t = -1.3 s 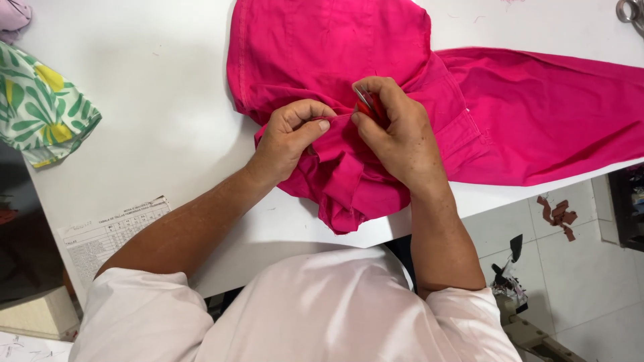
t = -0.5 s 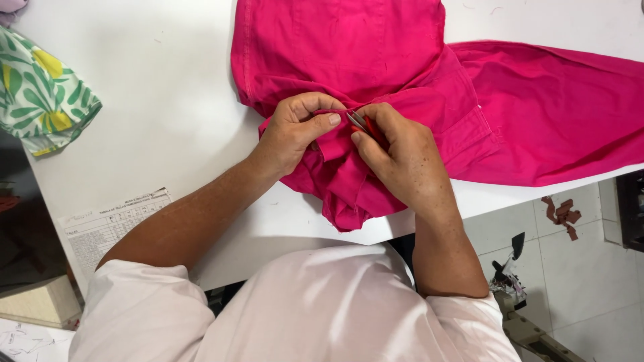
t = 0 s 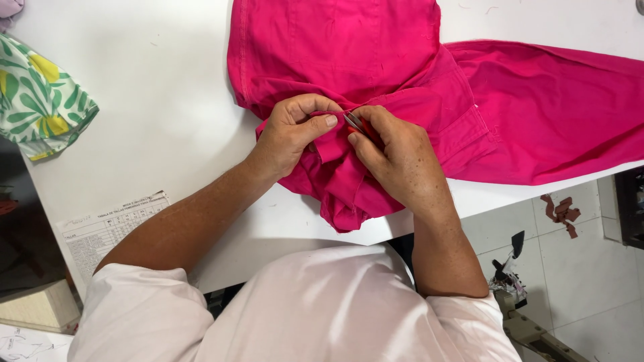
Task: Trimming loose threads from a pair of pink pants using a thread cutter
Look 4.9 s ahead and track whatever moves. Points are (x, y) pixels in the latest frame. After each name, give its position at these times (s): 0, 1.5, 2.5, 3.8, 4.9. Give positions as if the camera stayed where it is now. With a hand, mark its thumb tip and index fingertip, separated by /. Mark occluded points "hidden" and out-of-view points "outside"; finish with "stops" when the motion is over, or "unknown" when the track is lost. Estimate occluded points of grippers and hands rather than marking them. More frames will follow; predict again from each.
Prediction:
red thread cutter: (358, 125) (358, 125) (379, 110) (357, 124) (357, 125)
right hand: (352, 136)/(350, 119) (352, 134)/(350, 118) (360, 123)/(367, 105) (349, 134)/(349, 119) (349, 135)/(353, 123)

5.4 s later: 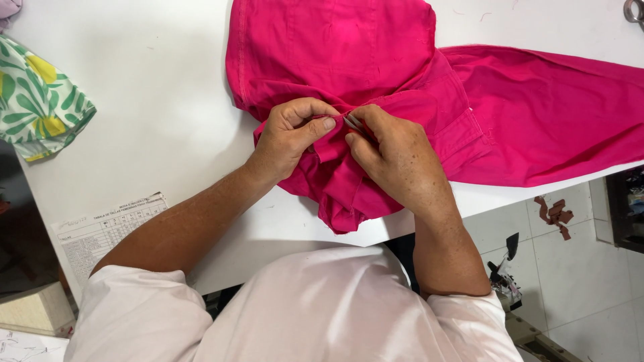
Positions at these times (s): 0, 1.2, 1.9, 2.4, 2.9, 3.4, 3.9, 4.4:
red thread cutter: (356, 124) (354, 124) (353, 124) (354, 126) (354, 129) (364, 122) (372, 121) (372, 104)
right hand: (348, 134)/(349, 121) (348, 136)/(348, 123) (347, 136)/(346, 124) (348, 138)/(346, 125) (345, 138)/(346, 121) (345, 133)/(354, 107) (358, 124)/(351, 105) (358, 111)/(356, 115)

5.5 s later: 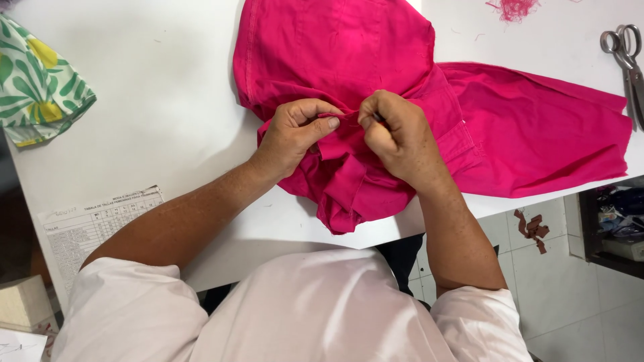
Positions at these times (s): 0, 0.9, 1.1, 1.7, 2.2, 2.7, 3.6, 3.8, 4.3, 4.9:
red thread cutter: (378, 118) hidden hidden (525, 32) (426, 80) (403, 119) (410, 103) (375, 128) (367, 130) (366, 129)
left hand: (338, 121)/(345, 114) (339, 118)/(346, 111) (332, 111)/(339, 105) (325, 107)/(331, 104) (334, 115)/(337, 105) (344, 120)/(348, 102) (346, 119)/(349, 109) stops
right hand: (365, 118)/(362, 121) (379, 109)/(371, 111) (371, 119)/(368, 117) (485, 38)/(481, 34) (402, 86)/(395, 64) (382, 123)/(388, 121) (396, 115)/(407, 88) (366, 135)/(371, 120) (356, 137)/(360, 123) (355, 137)/(359, 124)

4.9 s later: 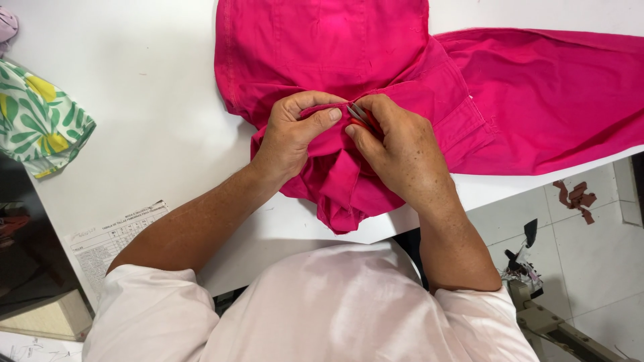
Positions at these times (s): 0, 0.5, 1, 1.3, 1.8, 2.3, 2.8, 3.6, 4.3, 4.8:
right hand: (351, 128)/(354, 113) (351, 129)/(354, 109) (352, 129)/(355, 109) (352, 128)/(355, 109) (351, 131)/(356, 99) (353, 129)/(351, 93) (360, 126)/(368, 92) (354, 133)/(357, 114) stops

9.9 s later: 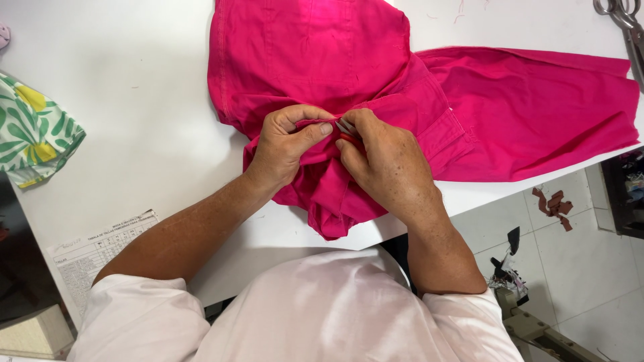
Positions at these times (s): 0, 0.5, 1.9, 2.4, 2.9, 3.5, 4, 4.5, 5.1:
pink pants: (367, 80) (368, 80) (368, 79) (368, 77) (369, 79) (359, 76) (367, 73) (365, 78) (390, 79)
red thread cutter: (347, 131) (347, 131) (346, 129) (365, 121) (363, 136) (398, 101) (357, 118) (457, 42) hidden
left hand: (333, 127)/(333, 115) (333, 127)/(333, 114) (334, 127)/(333, 114) (333, 127)/(334, 115) (334, 127)/(334, 115) (331, 123)/(332, 110) (333, 123)/(334, 111) (325, 117)/(326, 109) (344, 130)/(345, 110)
right hand: (338, 144)/(343, 126) (341, 143)/(344, 126) (338, 141)/(342, 124) (353, 129)/(360, 111) (346, 121)/(339, 112) (374, 101)/(367, 103) (345, 113)/(339, 110) (433, 34)/(426, 44) (495, 5)/(498, 18)

